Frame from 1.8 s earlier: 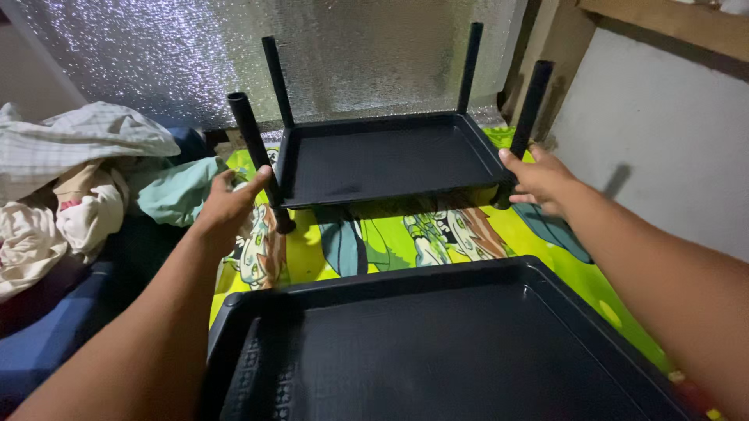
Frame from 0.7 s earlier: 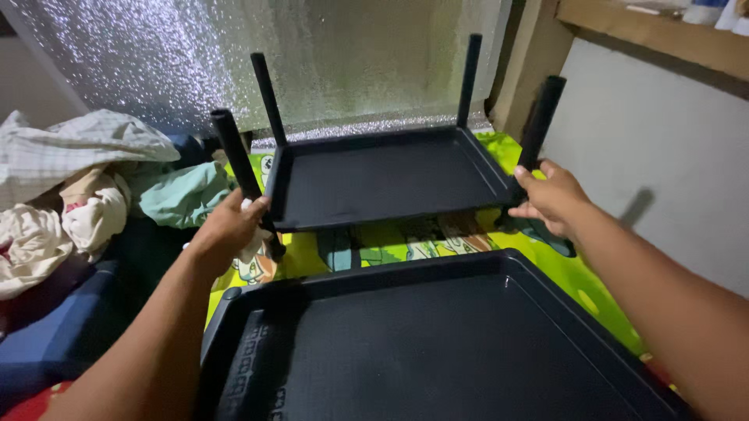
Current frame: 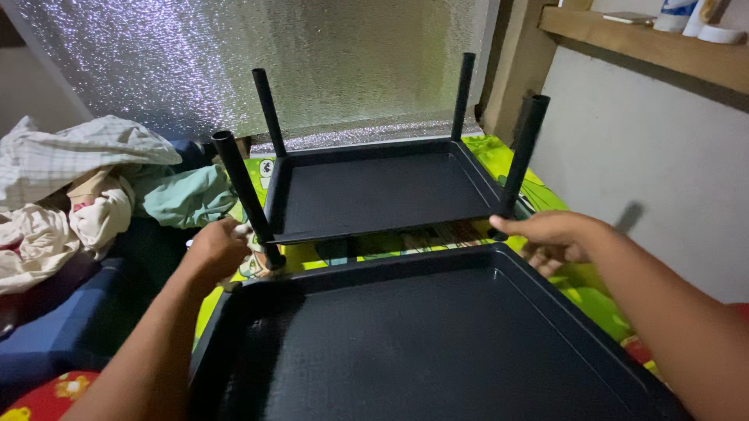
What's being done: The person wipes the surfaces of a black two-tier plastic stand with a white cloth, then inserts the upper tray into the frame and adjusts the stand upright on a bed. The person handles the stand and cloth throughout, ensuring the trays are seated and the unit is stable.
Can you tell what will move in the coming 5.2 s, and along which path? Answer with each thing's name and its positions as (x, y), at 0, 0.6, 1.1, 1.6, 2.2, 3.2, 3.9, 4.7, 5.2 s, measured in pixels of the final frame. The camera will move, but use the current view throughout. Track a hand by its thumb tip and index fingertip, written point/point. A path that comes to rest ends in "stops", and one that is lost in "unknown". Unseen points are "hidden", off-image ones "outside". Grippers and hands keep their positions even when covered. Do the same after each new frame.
black upper tray with corner caps: (404, 353) (409, 357) (406, 301) (420, 248) (391, 196) (418, 74) (392, 41) (383, 50) (378, 48)
small white cloth: (243, 234) (211, 284) (154, 217) (129, 168) hidden (148, 164) (183, 128) (185, 131) (181, 123)
left hand: (252, 235)/(243, 230) (247, 295)/(216, 310) (211, 223)/(180, 242) (189, 171)/(193, 200) (184, 119)/(198, 148) (201, 122)/(200, 152) (218, 101)/(216, 117) (225, 95)/(220, 108) (215, 90)/(210, 114)
right hand: (493, 223)/(518, 243) (524, 253)/(531, 265) (561, 170)/(561, 178) (629, 115)/(609, 124) (707, 121)/(631, 158) (629, 101)/(606, 100) (573, 70)/(572, 72) (548, 63)/(539, 67) (551, 56)/(534, 69)

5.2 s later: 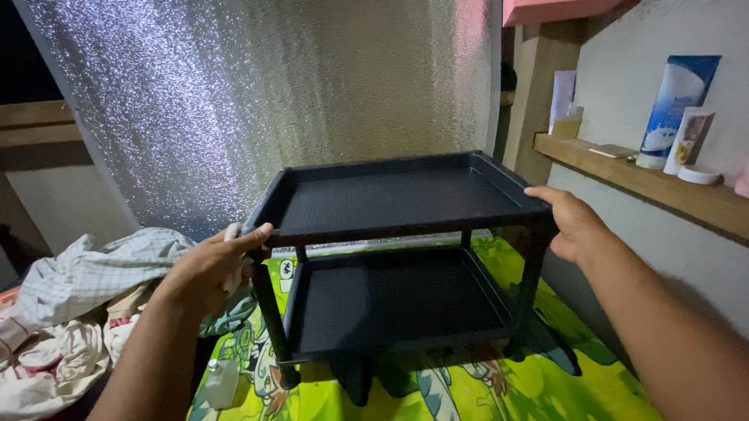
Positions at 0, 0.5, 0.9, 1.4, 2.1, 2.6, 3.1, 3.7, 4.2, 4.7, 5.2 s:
small white cloth: (234, 257) (236, 261) (234, 264) (234, 281) (237, 294) (241, 299) (257, 296) (237, 297) (253, 296) (264, 316) (263, 322)
left hand: (264, 230)/(257, 248) (268, 229)/(263, 251) (264, 231)/(260, 254) (237, 224)/(248, 252) (237, 226)/(258, 255) (240, 235)/(257, 261) (241, 234)/(272, 266) (210, 252)/(241, 268) (242, 241)/(272, 263) (241, 261)/(279, 290) (237, 270)/(280, 277)
right hand: (531, 188)/(519, 196) (536, 184)/(514, 195) (532, 183)/(512, 196) (527, 188)/(509, 199) (530, 192)/(517, 203) (530, 192)/(515, 201) (546, 193)/(511, 206) (543, 199)/(513, 210) (543, 197)/(521, 210) (560, 203)/(545, 206) (567, 206)/(562, 222)

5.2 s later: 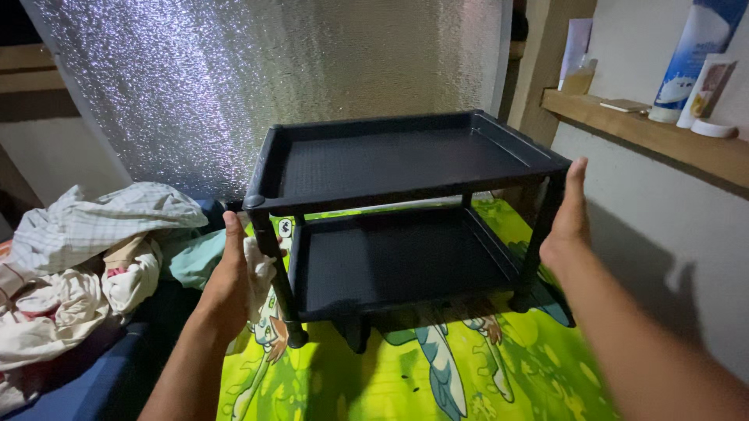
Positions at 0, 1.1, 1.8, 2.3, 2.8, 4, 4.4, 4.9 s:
black lower tray with four posts: (398, 257) (398, 265) (399, 263) (382, 268) (380, 281) (384, 268) (387, 277) (382, 277)
black upper tray with corner caps: (392, 159) (404, 160) (398, 149) (370, 135) (383, 143) (379, 153) (383, 163) (385, 165)
small white cloth: (258, 275) (296, 351) (291, 346) (288, 323) (303, 335) (351, 350) (349, 365) (289, 361)
left hand: (229, 220)/(275, 230) (321, 321)/(288, 309) (268, 300)/(304, 305) (257, 280)/(293, 296) (303, 287)/(309, 298) (338, 311)/(336, 320) (341, 320)/(349, 334) (263, 312)/(295, 344)
right hand: (580, 162)/(570, 183) (384, 298)/(376, 299) (393, 296)/(389, 296) (426, 285)/(421, 279) (449, 287)/(439, 290) (433, 325)/(436, 322) (435, 335)/(444, 327) (435, 326)/(480, 344)

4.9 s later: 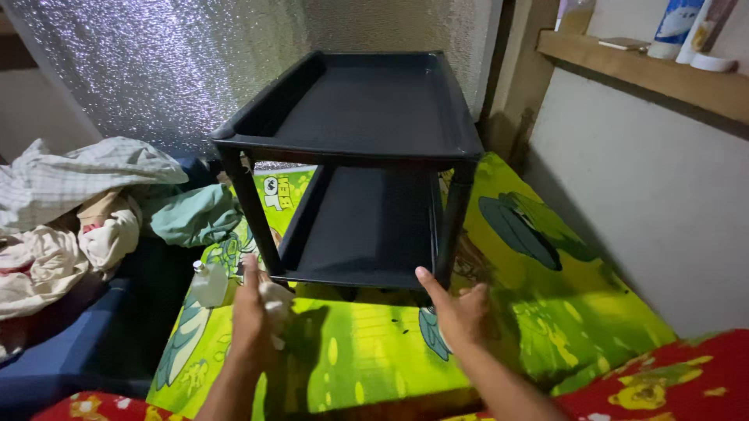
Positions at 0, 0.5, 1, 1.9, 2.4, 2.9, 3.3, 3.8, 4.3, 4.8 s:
black lower tray with four posts: (365, 222) (370, 228) (376, 218) (379, 210) (374, 192) (376, 177) (384, 184) (384, 198) (382, 206) (388, 209)
black upper tray with corner caps: (366, 105) (369, 108) (378, 97) (395, 51) (369, 38) (363, 34) (378, 47) (373, 76) (370, 91) (377, 99)
small white cloth: (276, 306) (271, 304) (277, 293) (299, 239) (313, 237) (339, 234) (362, 241) (367, 261) (370, 273) (354, 295)
left hand: (246, 260)/(282, 291) (250, 250)/(280, 257) (255, 243)/(285, 258) (272, 193)/(304, 220) (309, 202)/(317, 208) (326, 204)/(336, 211) (349, 212)/(361, 221) (358, 226)/(369, 240) (363, 239)/(373, 255) (361, 247)/(367, 274)
right hand: (419, 269)/(463, 286) (361, 274)/(355, 298) (365, 267)/(368, 263) (476, 231)/(463, 233) (499, 206)/(463, 223) (474, 230)/(475, 230) (475, 222)/(498, 239) (475, 233)/(497, 246) (478, 236)/(503, 251) (486, 218)/(499, 225)

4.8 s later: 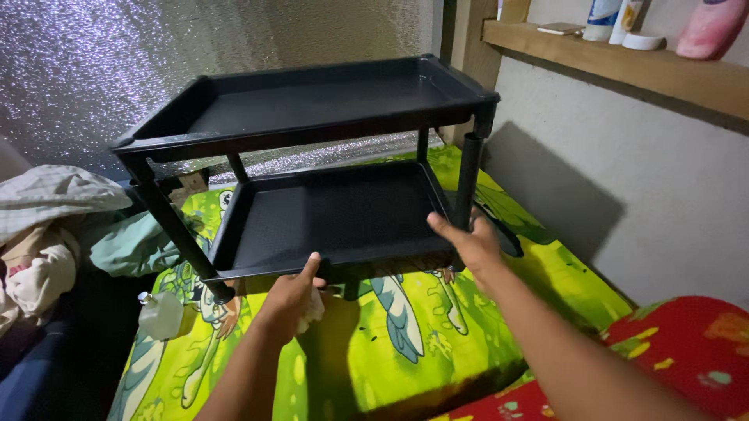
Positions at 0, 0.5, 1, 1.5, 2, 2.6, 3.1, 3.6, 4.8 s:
small white cloth: (311, 308) (326, 228) (348, 170) (347, 169) (347, 170) (340, 166) (340, 173) (340, 175) (335, 185)
left hand: (314, 258)/(324, 285) (308, 166)/(331, 190) (320, 99)/(349, 138) (322, 102)/(349, 134) (320, 103)/(351, 134) (314, 99)/(344, 141) (322, 109)/(341, 129) (325, 117)/(342, 136) (325, 124)/(347, 144)
right hand: (432, 217)/(448, 221) (513, 114)/(472, 132) (454, 122)/(455, 111) (452, 139)/(459, 132) (452, 138)/(459, 129) (454, 142)/(461, 139) (502, 91)/(459, 112) (472, 89)/(448, 111) (474, 95)/(450, 111)

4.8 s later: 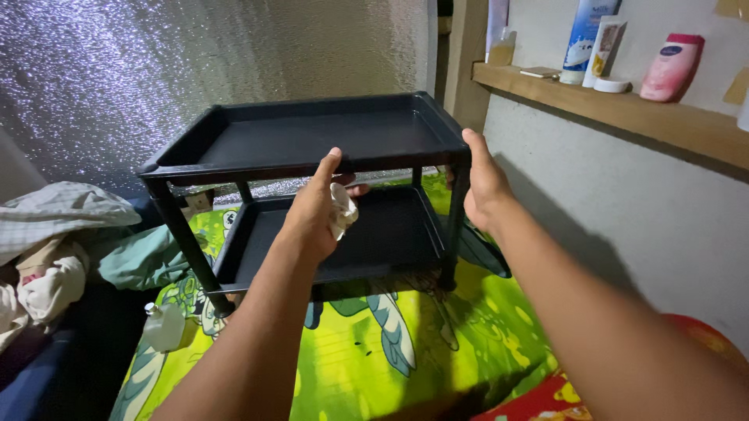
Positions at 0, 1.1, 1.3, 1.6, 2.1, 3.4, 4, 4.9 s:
black lower tray with four posts: (344, 239) (334, 235) (337, 237) (333, 238) (339, 241) (343, 230) (362, 233) (362, 237)
black upper tray with corner caps: (316, 137) (318, 133) (327, 134) (324, 135) (330, 139) (336, 128) (357, 124) (353, 136)
small white cloth: (342, 210) (229, 254) (200, 266) (189, 297) (219, 319) (249, 314) (285, 316) (285, 337)
left hand: (335, 155)/(353, 174) (177, 198)/(214, 230) (152, 211)/(172, 238) (158, 236)/(184, 247) (228, 280)/(206, 280) (264, 288)/(246, 290) (294, 285)/(246, 278) (283, 298)/(267, 307)
right hand: (470, 132)/(448, 145) (404, 166)/(397, 193) (381, 150)/(374, 173) (367, 164)/(350, 189) (360, 272)/(366, 288) (378, 259)/(384, 272) (406, 254)/(401, 253) (333, 300)/(358, 298)

